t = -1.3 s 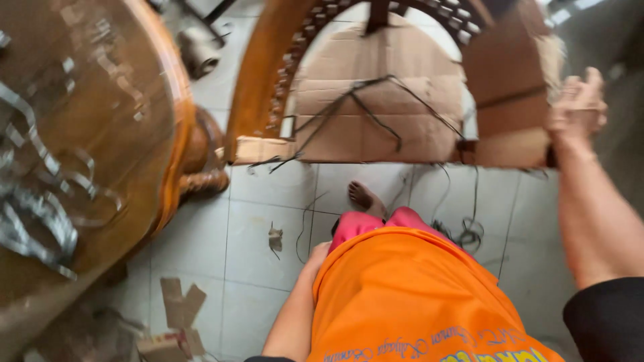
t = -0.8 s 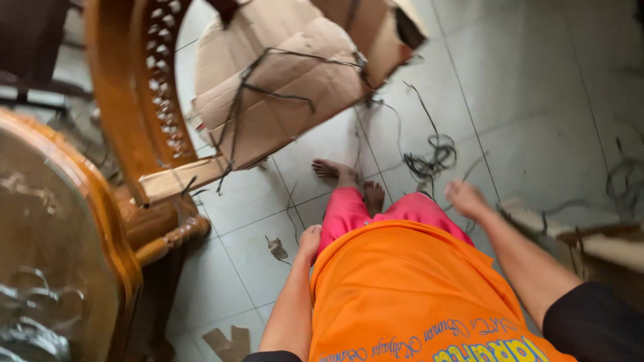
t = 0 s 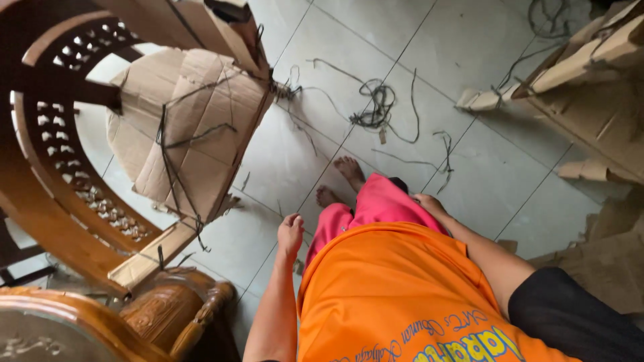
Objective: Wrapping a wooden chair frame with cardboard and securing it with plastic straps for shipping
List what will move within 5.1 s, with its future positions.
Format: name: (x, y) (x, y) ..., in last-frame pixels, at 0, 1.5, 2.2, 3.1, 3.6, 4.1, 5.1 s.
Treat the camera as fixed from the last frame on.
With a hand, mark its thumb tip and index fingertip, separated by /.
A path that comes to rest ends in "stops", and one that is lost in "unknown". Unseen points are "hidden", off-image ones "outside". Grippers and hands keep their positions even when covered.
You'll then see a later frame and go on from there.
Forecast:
left hand: (300, 217)/(299, 214) (324, 321)/(326, 315) outside outside outside outside outside
right hand: (408, 199)/(408, 198) (369, 221)/(370, 216) (278, 319)/(282, 308) (327, 296)/(328, 287) (369, 348)/(368, 337) outside (429, 348)/(425, 341)

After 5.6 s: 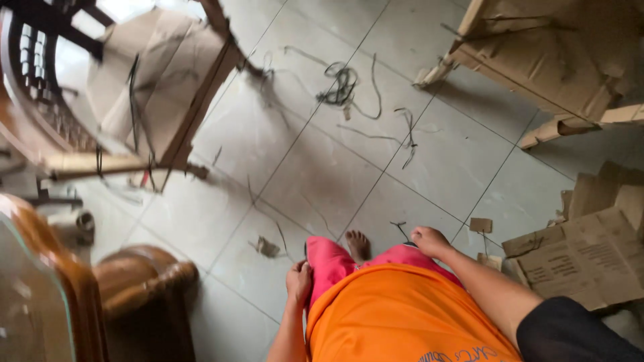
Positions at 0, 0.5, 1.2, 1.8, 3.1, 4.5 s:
left hand: (306, 264)/(308, 260) (318, 207)/(320, 210) (441, 155)/(435, 162) (572, 99)/(585, 90) outside outside
right hand: (415, 236)/(411, 239) (435, 214)/(432, 220) (580, 203)/(571, 207) outside outside outside

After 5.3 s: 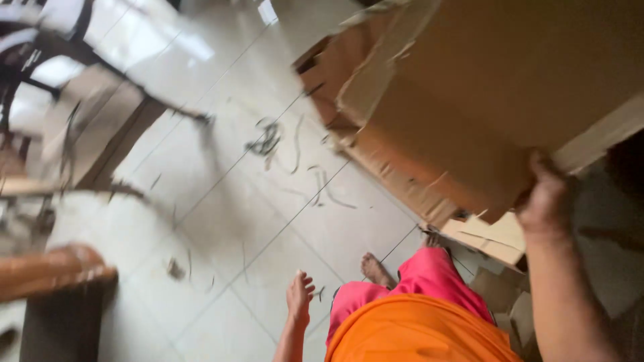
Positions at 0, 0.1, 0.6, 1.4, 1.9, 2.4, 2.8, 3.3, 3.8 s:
stack of flattened cardboard sheets: (493, 101) (426, 117) (212, 197) (205, 181) stops
left hand: (298, 273)/(308, 274) (286, 276)/(298, 276) (229, 276)/(244, 268) (196, 302)/(208, 304) (175, 259)/(182, 263) (271, 241)/(272, 244) (335, 239)/(332, 241) (415, 218)/(420, 212) (578, 220)/(546, 185)
right hand: (531, 154)/(533, 140) (465, 166)/(472, 146) (282, 200)/(286, 189) (180, 172)/(204, 165) (313, 251)/(319, 247) (380, 288)/(381, 284) (449, 321)/(443, 316) (473, 324)/(471, 322) (559, 324)/(556, 321)

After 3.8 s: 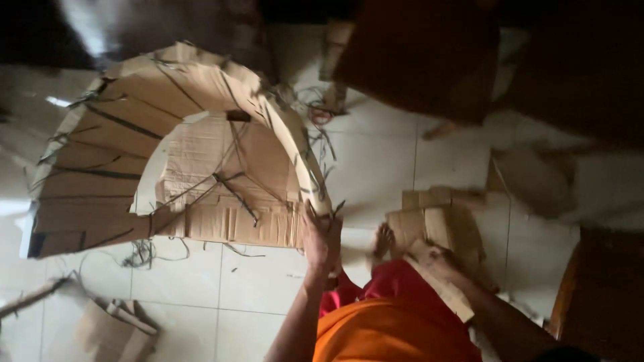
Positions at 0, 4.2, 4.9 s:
cardboard piece with green print: (335, 50) hidden (74, 45)
red-handled scissors: (320, 112) hidden (180, 145)

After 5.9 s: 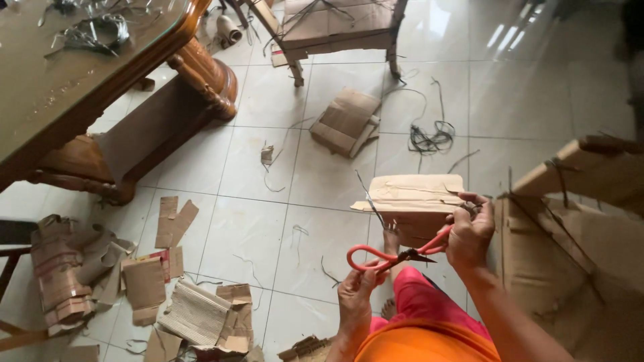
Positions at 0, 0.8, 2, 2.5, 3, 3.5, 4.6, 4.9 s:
creased brown cardboard sheet: hidden hidden hidden hidden hidden hidden (342, 81) (314, 30)
cardboard piece with green print: (415, 201) (374, 117) (334, 129) stops
red-handled scissors: (401, 257) (348, 97) (303, 63) (363, 63) (381, 104) (381, 85) (367, 53) (367, 53)
left hand: (373, 271)/(379, 261) (326, 89)/(332, 90) (292, 43)/(292, 35) (294, 95)/(291, 97) (297, 125)/(291, 127) (305, 127)/(305, 129) (296, 90)/(293, 101) (278, 28)/(281, 39)
right hand: (460, 215)/(463, 199) (389, 56)/(390, 46) (297, 65)/(298, 56) (365, 76)/(369, 75) (381, 119)/(390, 119) (381, 96)/(386, 89) (370, 78)/(372, 83) (357, 37)/(361, 39)

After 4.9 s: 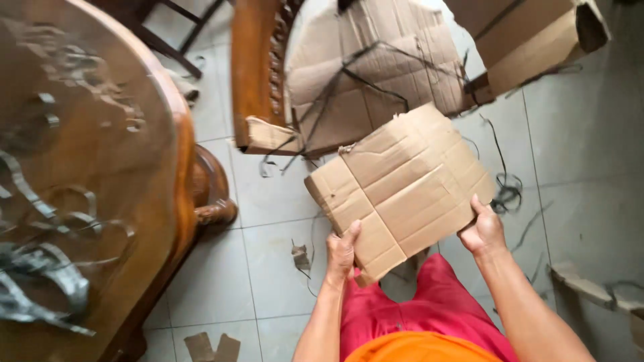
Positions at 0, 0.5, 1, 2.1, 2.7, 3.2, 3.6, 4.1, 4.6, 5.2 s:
creased brown cardboard sheet: (401, 191) (355, 173) (314, 143) outside outside outside (295, 5) (279, 63) (280, 66) (304, 41)
left hand: (359, 221)/(354, 219) (287, 216)/(278, 215) (252, 181)/(247, 180) (232, 76)/(245, 37) (187, 33)/(189, 27) (298, 82)/(278, 45) (242, 65)/(190, 45) (248, 54)/(224, 23) (243, 47)/(222, 22) (222, 37)/(173, 22)
right hand: (474, 195)/(471, 187) (441, 178)/(437, 163) (385, 136)/(384, 131) outside outside/(317, 6) (308, 44)/(315, 53) (317, 54)/(324, 56) (292, 120)/(302, 138) (322, 104)/(338, 115) (360, 44)/(366, 33)

